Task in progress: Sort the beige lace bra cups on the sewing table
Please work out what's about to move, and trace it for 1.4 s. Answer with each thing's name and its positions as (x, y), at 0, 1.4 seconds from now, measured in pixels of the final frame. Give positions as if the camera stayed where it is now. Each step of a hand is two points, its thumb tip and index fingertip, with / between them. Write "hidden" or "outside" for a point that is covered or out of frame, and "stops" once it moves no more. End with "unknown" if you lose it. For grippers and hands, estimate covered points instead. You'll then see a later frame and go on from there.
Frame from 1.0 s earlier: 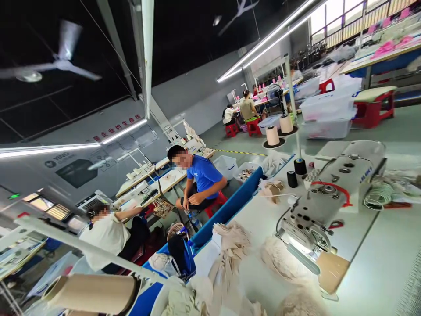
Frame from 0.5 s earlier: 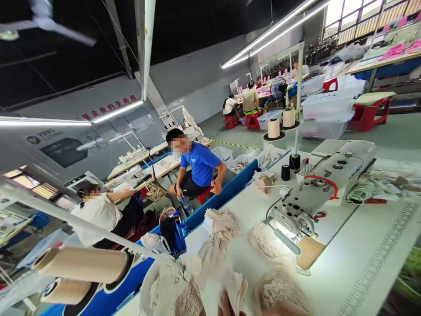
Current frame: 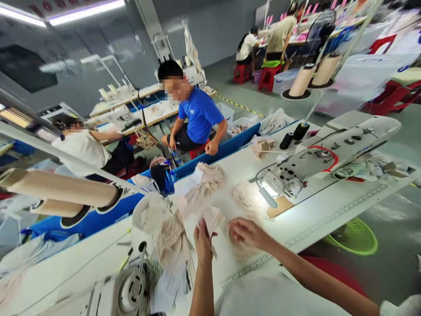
pale beige fabric piece: (212, 220) (218, 159)
left hand: (205, 221)/(206, 223) (217, 228)/(222, 229)
right hand: (233, 230)/(230, 229) (221, 155)/(224, 154)

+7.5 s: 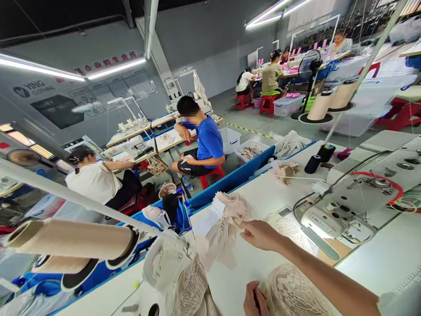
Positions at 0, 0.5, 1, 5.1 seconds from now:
left hand: (252, 286)/(260, 285) (256, 287)/(259, 288) (257, 287)/(258, 285) (247, 287)/(248, 284)
right hand: (243, 235)/(239, 236) (259, 277)/(258, 281) outside outside

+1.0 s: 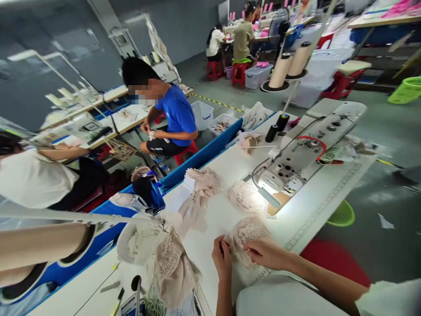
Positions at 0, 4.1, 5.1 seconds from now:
left hand: (223, 239)/(225, 237) (215, 241)/(216, 239) outside
right hand: (251, 252)/(245, 256) outside outside

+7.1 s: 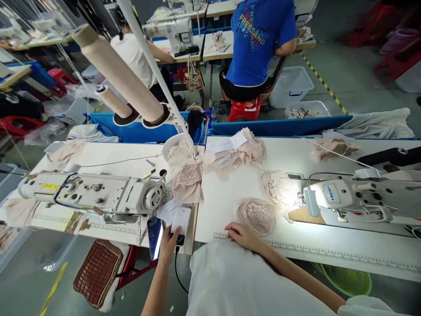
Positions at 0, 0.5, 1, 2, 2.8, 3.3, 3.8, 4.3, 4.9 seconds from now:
beige lace bra cup: (256, 215) (256, 215) (256, 215) (245, 220) (245, 233) (200, 214) (185, 202) stops
beige lace bra cup: (279, 188) (279, 188) (279, 188) (279, 188) (259, 196) (215, 176) (189, 170) stops
left hand: (180, 226)/(177, 225) (185, 224)/(180, 216) (230, 212)/(228, 206) (235, 211)/(234, 211) (235, 216)/(234, 221) (185, 202)/(187, 207) (176, 211)/(173, 206) (179, 218)/(181, 212) (204, 220)/(208, 218)
right hand: (230, 233)/(225, 233) (246, 237)/(240, 236) (277, 239)/(268, 238) (283, 232)/(274, 228) (266, 199)/(264, 194) (222, 178)/(222, 175) (213, 200)/(209, 197) (219, 200)/(218, 200) (219, 202)/(219, 202)

